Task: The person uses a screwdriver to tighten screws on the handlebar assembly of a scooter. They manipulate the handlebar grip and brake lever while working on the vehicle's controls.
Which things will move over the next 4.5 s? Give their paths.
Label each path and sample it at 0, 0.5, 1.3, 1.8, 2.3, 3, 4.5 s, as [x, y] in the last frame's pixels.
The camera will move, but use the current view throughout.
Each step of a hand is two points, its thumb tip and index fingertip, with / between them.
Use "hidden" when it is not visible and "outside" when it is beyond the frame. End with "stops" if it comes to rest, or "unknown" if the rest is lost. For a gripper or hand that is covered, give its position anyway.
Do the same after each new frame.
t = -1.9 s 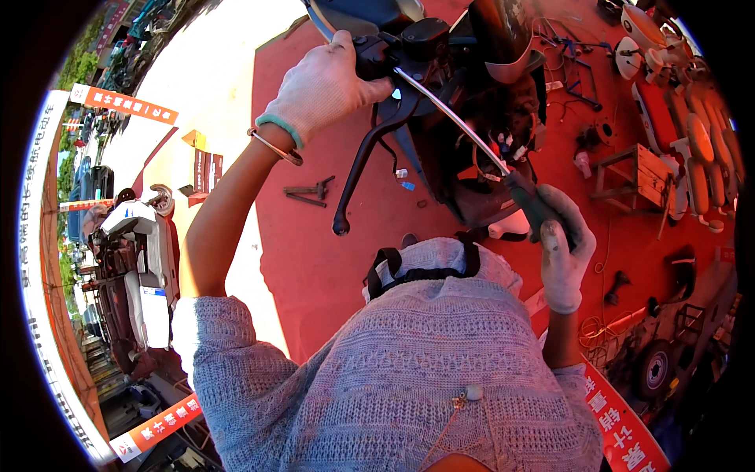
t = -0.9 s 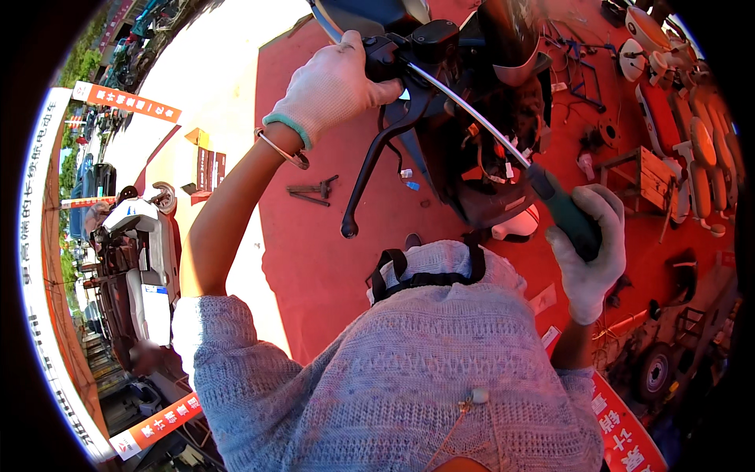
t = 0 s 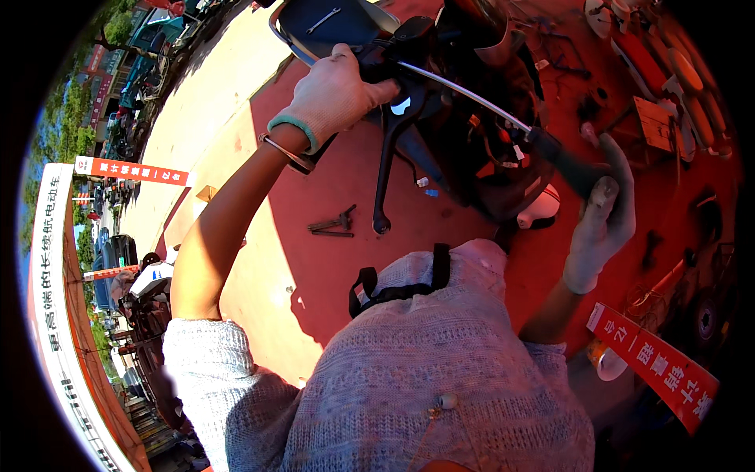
right hand: [605, 181]/[610, 143] [594, 190]/[609, 155] [603, 183]/[601, 141] [594, 186]/[590, 148] [589, 185]/[588, 147] [583, 180]/[583, 141] [586, 189]/[592, 146]

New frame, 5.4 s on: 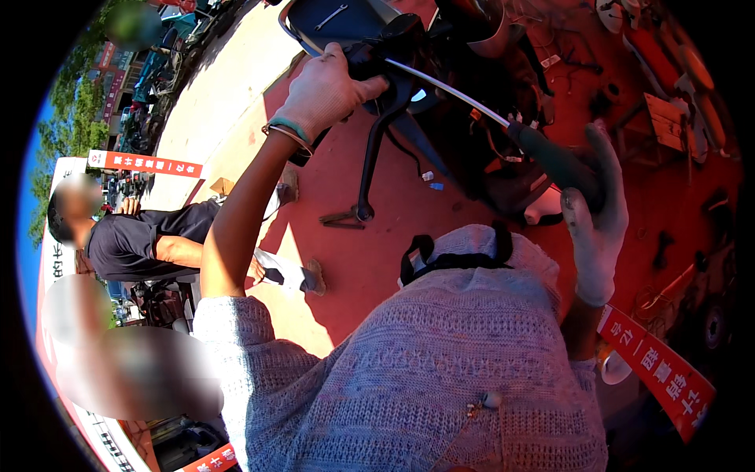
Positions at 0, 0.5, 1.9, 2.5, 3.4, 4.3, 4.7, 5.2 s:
long screwdriver with dark green handle: [517, 131] [517, 132] [510, 131] [558, 151] [571, 156] [577, 259] [577, 250] [578, 249]
left hand: [386, 83]/[342, 73] [387, 83]/[342, 74] [383, 82]/[340, 72] [380, 86]/[337, 75] [538, 238]/[542, 211] [475, 142]/[484, 138] stops
right hand: [584, 169]/[589, 128] [582, 169]/[576, 136] [572, 160]/[563, 136] [618, 183]/[592, 163] [590, 181]/[561, 167] [602, 293]/[596, 260] [604, 280]/[592, 252] [596, 287]/[600, 250]

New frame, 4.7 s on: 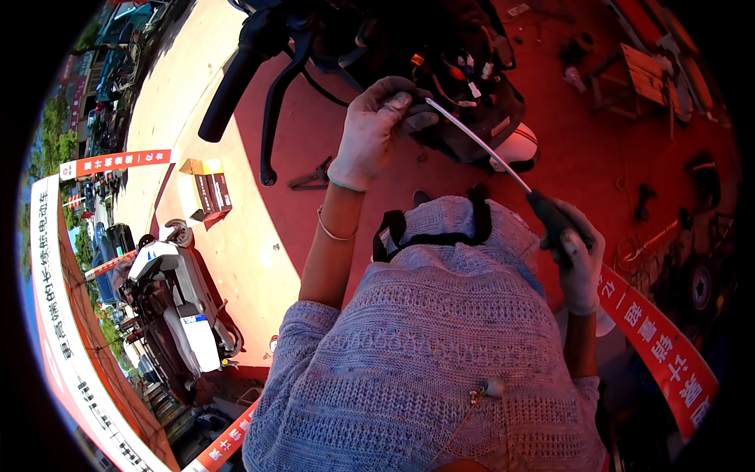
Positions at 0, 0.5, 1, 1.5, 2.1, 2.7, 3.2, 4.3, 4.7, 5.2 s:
long screwdriver with dark green handle: [534, 198] [536, 198] [530, 169] [517, 156] [444, 156] [422, 106] [421, 107] [426, 105] [422, 99] [422, 99]
left hand: [403, 92]/[413, 82] [406, 88]/[414, 81] [390, 73]/[397, 66] [222, 120]/[203, 69] [285, 34]/outside [279, 38]/outside [282, 39]/outside [284, 40]/outside [287, 42]/outside [290, 44]/outside
right hand: [567, 234]/[554, 201] [559, 240]/[562, 199] [567, 202]/[566, 178] [562, 192]/[549, 167] [487, 200]/[488, 173] [471, 141]/[470, 120] [471, 144]/[472, 122] [471, 143]/[477, 121] [470, 140]/[486, 110] [488, 130]/[495, 99]

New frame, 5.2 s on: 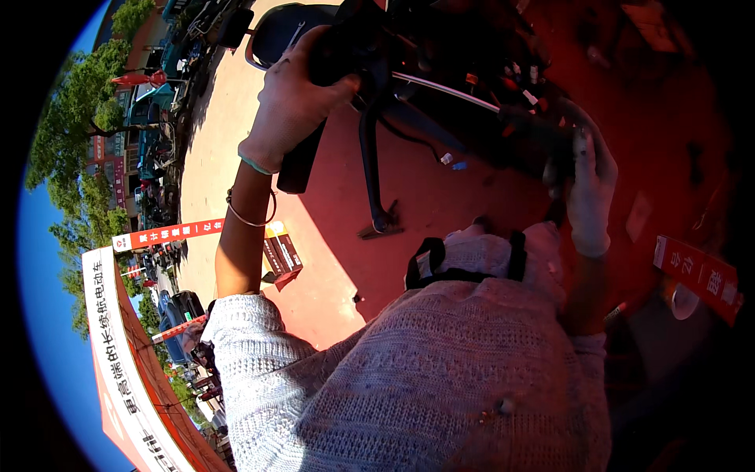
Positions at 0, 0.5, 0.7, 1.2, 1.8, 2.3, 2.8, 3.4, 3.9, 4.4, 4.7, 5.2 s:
left hand: [354, 79]/[327, 26] [359, 81]/[331, 30] [357, 79]/[328, 30] [359, 78]/[332, 30] [359, 78]/[335, 30] [358, 78]/[330, 28] [357, 78]/[329, 30] [337, 78]/[320, 33] [338, 77]/[323, 31] [351, 76]/[328, 31] [358, 78]/[332, 32] [357, 76]/[334, 27]
right hand: [578, 131]/[570, 100] [584, 124]/[563, 103] [583, 125]/[561, 100] [580, 127]/[559, 108] [575, 135]/[567, 101] [582, 124]/[576, 87] [577, 133]/[560, 107] [546, 133]/[541, 104] [545, 128]/[540, 106] [579, 131]/[560, 107] [581, 128]/[563, 107] [582, 124]/[568, 101]

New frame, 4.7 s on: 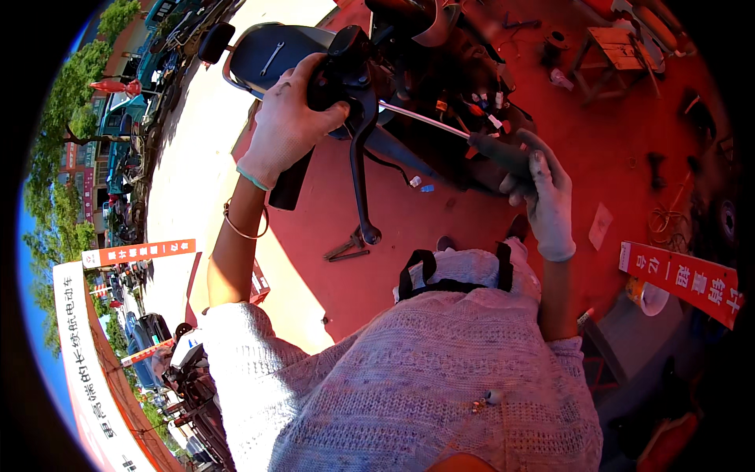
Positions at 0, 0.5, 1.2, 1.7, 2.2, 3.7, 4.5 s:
long screwdriver with dark green handle: [477, 140] [480, 141] [469, 146] [475, 138] [476, 145] [487, 153] [481, 149]
left hand: [344, 103]/[322, 57] [343, 101]/[325, 53] [323, 92]/[315, 51] [341, 100]/[329, 52] [338, 112]/[319, 55] [347, 107]/[331, 56] [343, 107]/[324, 54]
right hand: [543, 149]/[527, 131] [544, 145]/[532, 125] [521, 168]/[520, 138] [534, 161]/[539, 128] [536, 159]/[527, 134] [543, 164]/[526, 146] [536, 164]/[528, 141]

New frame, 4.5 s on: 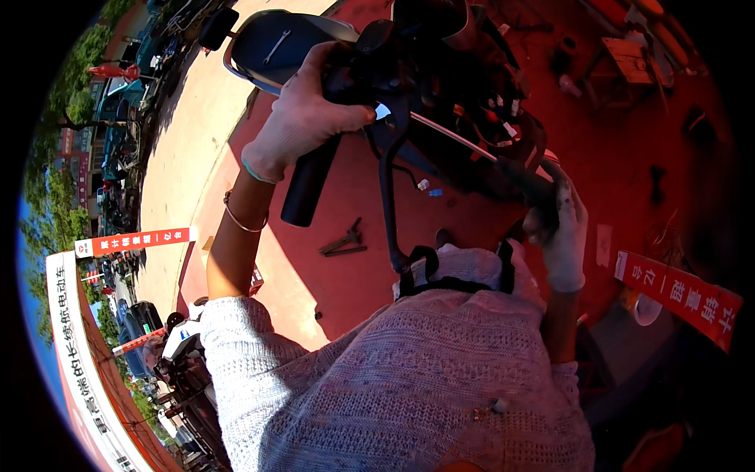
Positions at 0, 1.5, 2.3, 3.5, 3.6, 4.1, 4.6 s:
long screwdriver with dark green handle: [504, 165] [504, 164] [503, 162] [477, 159] [479, 156] [479, 154] [479, 150]
left hand: [363, 111]/[343, 50] [365, 114]/[345, 53] [368, 113]/[350, 54] [336, 96]/[320, 46] [331, 94]/[320, 44] [338, 98]/[326, 43] [340, 104]/[327, 43]
right hand: [559, 188]/[550, 160] [559, 187]/[553, 155] [568, 175]/[548, 155] [529, 173]/[518, 157] [530, 167]/[511, 155] [530, 164]/[511, 151] [528, 161]/[509, 153]

